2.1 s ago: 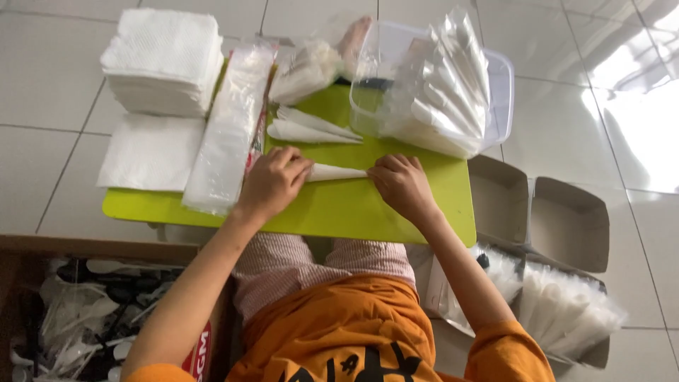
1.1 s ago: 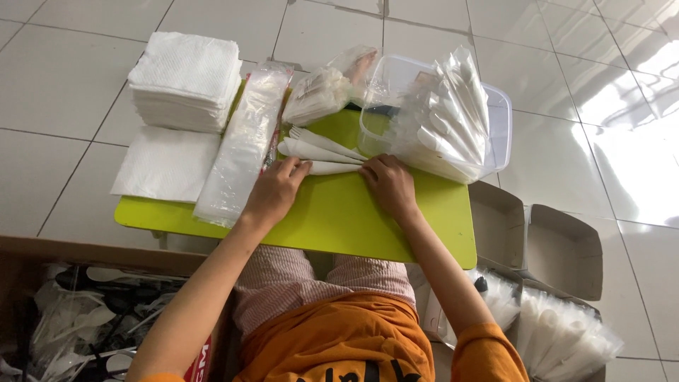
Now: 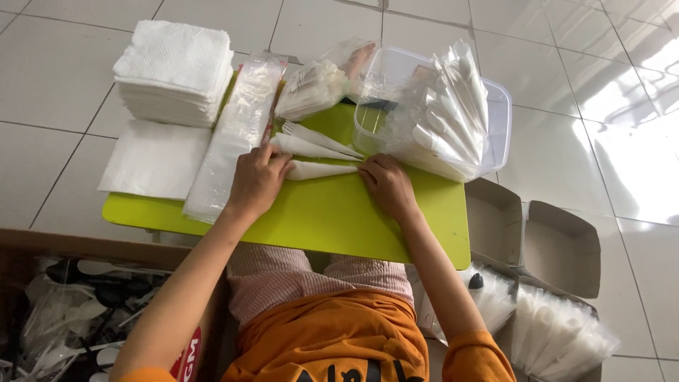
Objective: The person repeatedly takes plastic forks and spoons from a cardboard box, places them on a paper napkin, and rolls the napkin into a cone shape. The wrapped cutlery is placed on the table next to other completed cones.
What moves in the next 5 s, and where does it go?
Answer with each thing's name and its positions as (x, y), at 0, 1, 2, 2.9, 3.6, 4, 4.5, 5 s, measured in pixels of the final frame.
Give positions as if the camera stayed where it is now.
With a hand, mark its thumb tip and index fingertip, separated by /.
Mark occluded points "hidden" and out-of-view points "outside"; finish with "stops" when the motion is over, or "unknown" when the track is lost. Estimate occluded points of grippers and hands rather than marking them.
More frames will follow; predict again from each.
white plastic spoon: hidden hidden (125, 275) outside (13, 285) (13, 295) outside outside
white plastic fork: hidden hidden hidden hidden (81, 321) (20, 310) outside outside
left hand: (291, 165)/(288, 160) (22, 243)/(26, 244) (106, 269)/(102, 269) (168, 301)/(181, 289) (87, 298)/(89, 294) (7, 310)/(2, 300) outside outside
right hand: (359, 169)/(360, 168) (245, 197)/(251, 193) (146, 301)/(134, 273) (10, 290)/(5, 288) (34, 287)/(23, 276) (15, 308)/(18, 298) outside outside

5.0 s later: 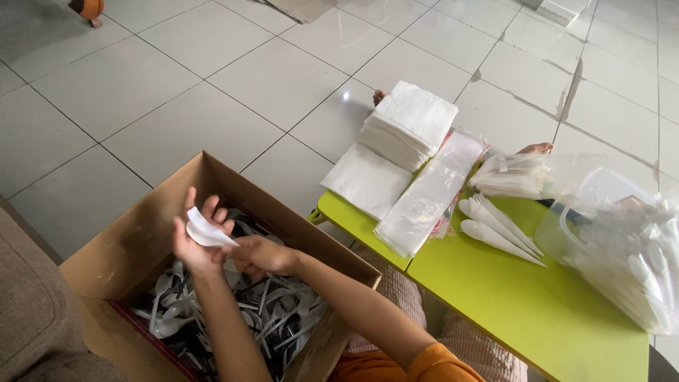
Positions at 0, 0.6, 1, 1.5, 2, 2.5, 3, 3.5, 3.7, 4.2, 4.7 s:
white plastic spoon: (217, 235) (216, 234) (223, 215) (231, 207) (206, 244) (208, 243) (235, 231) (459, 189) (455, 198) (483, 218) outside
white plastic fork: (214, 240) (215, 237) (224, 236) (217, 237) (206, 248) (209, 245) (235, 233) (461, 182) (456, 191) (483, 216) outside
white paper napkin: (366, 181) (366, 181) (366, 181) (366, 181) (366, 181) (366, 181) (366, 181) (366, 181) (367, 178) (400, 175) (523, 299)
left hand: (174, 219)/(189, 189) (183, 201)/(196, 197) (211, 202)/(198, 183) (197, 208)/(186, 190) (166, 212)/(170, 221) (163, 210)/(165, 202) (184, 199)/(213, 188) (374, 222)/(379, 208) (368, 217)/(372, 214) (407, 198)/(409, 193) (521, 363)/(540, 355)
right hand: (222, 247)/(236, 258) (234, 237)/(236, 241) (240, 225)/(240, 224) (248, 219)/(242, 227) (228, 246)/(230, 241) (230, 243)/(228, 263) (262, 248)/(255, 250) (455, 215)/(445, 206) (452, 224)/(442, 216) (474, 245)/(465, 235) (678, 358)/(674, 336)

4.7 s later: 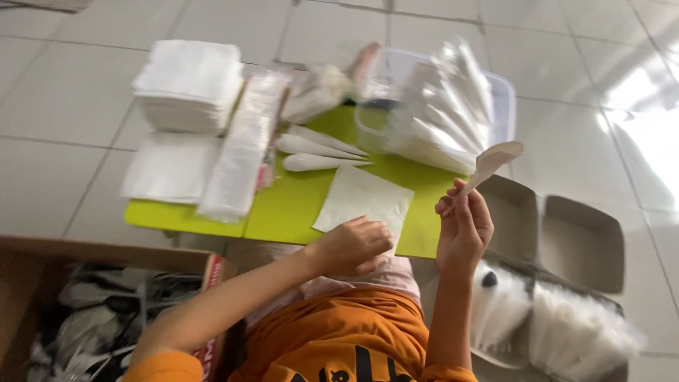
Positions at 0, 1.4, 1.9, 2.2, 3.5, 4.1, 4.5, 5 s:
white plastic spoon: (480, 174) (449, 199) (376, 216) (371, 232) (370, 230) (363, 229) (360, 228) (354, 228)
white plastic fork: (481, 172) (450, 195) (376, 216) (371, 232) (370, 230) (363, 229) (359, 229) (354, 229)
white paper napkin: (364, 207) (385, 214) (383, 204) (383, 204) (383, 204) (377, 202) (382, 202) (385, 202)
left hand: (384, 260)/(394, 246) (374, 260)/(375, 234) (371, 241)/(380, 230) (362, 239)/(365, 236) (359, 233)/(360, 233) (354, 236)/(365, 231) (355, 235)/(364, 231) (345, 239)/(355, 223)
right hand: (463, 198)/(458, 182) (444, 221)/(440, 206) (409, 234)/(402, 212) (399, 236)/(396, 225) (385, 271)/(391, 239) (389, 222)/(389, 209) (388, 229)/(387, 226) (387, 241)/(385, 229)

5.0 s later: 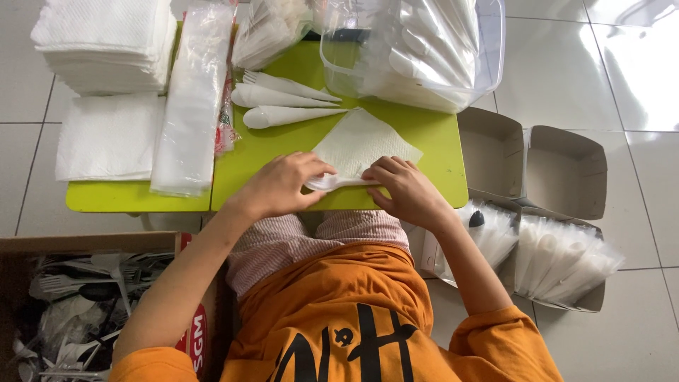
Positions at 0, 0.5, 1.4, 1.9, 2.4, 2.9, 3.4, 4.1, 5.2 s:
white plastic fork: (333, 184) hidden hidden (318, 166) hidden hidden hidden hidden (322, 175)
white paper napkin: (363, 151) (364, 147) (360, 150) (361, 153) (369, 171) (371, 172) (369, 176) (362, 181) (353, 174)
left hand: (323, 196)/(333, 177) (319, 173)/(320, 172) (309, 176)/(319, 159) (317, 192)/(317, 158) (327, 180)/(323, 177) (330, 200)/(332, 174) (326, 188)/(318, 190) (321, 192)/(319, 185) (316, 174)/(324, 164)
right hand: (369, 193)/(366, 180) (374, 181)/(364, 174) (383, 180)/(375, 172) (387, 180)/(383, 173) (408, 190)/(401, 184) (410, 187)/(403, 184) (411, 184)/(404, 180) (406, 180)/(404, 179) (404, 175)/(400, 173)

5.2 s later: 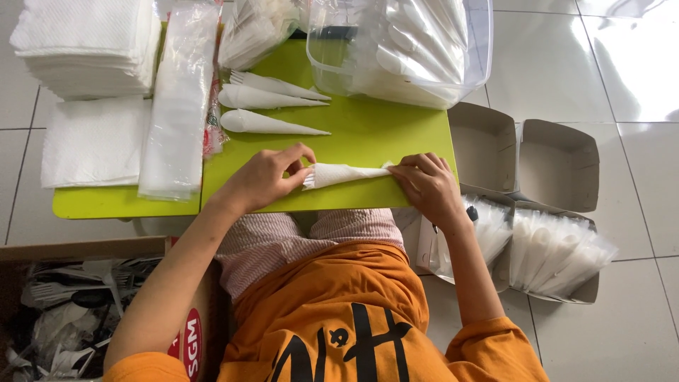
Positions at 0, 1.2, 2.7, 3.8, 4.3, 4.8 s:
white paper napkin: (343, 174) (323, 165) (286, 120) (303, 115) stops
left hand: (307, 175)/(314, 165) (299, 173)/(307, 160) (260, 144)/(263, 124) outside (38, 319)/(24, 322) (8, 306)/(2, 302)
right hand: (396, 173)/(392, 172) (368, 162)/(368, 161) (324, 115)/(325, 109) outside (14, 337)/(15, 334) (49, 302)/(55, 303)

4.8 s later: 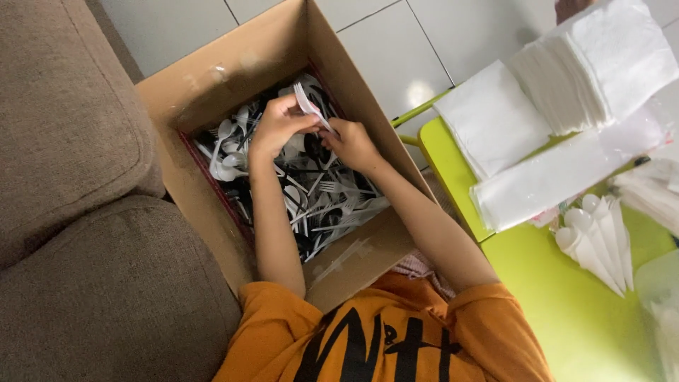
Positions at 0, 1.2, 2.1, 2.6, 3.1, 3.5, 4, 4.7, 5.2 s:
white plastic fork: (314, 112) (328, 88) hidden hidden hidden hidden hidden hidden hidden
clear plastic spoon: hidden (275, 90) (340, 86) (273, 79) (271, 90) (307, 107) (335, 97) (322, 89) (311, 84)
clear plastic fork: hidden hidden hidden hidden hidden (327, 117) (341, 104) (327, 96) (316, 90)
left hand: (320, 117)/(317, 108) (280, 97)/(267, 93) (349, 82)/(343, 84) (275, 74)/(277, 71) (274, 91)/(274, 86) (309, 103)/(315, 93) (334, 94)/(331, 92) (341, 41)/(350, 40) (279, 37)/(292, 39)
right hand: (323, 134)/(323, 137) (344, 99)/(335, 97) (338, 118)/(339, 133) (313, 144)/(309, 143) (327, 146)/(328, 146) (344, 128)/(341, 126) (342, 123)/(348, 114) (342, 85)/(373, 44) (326, 106)/(326, 101)

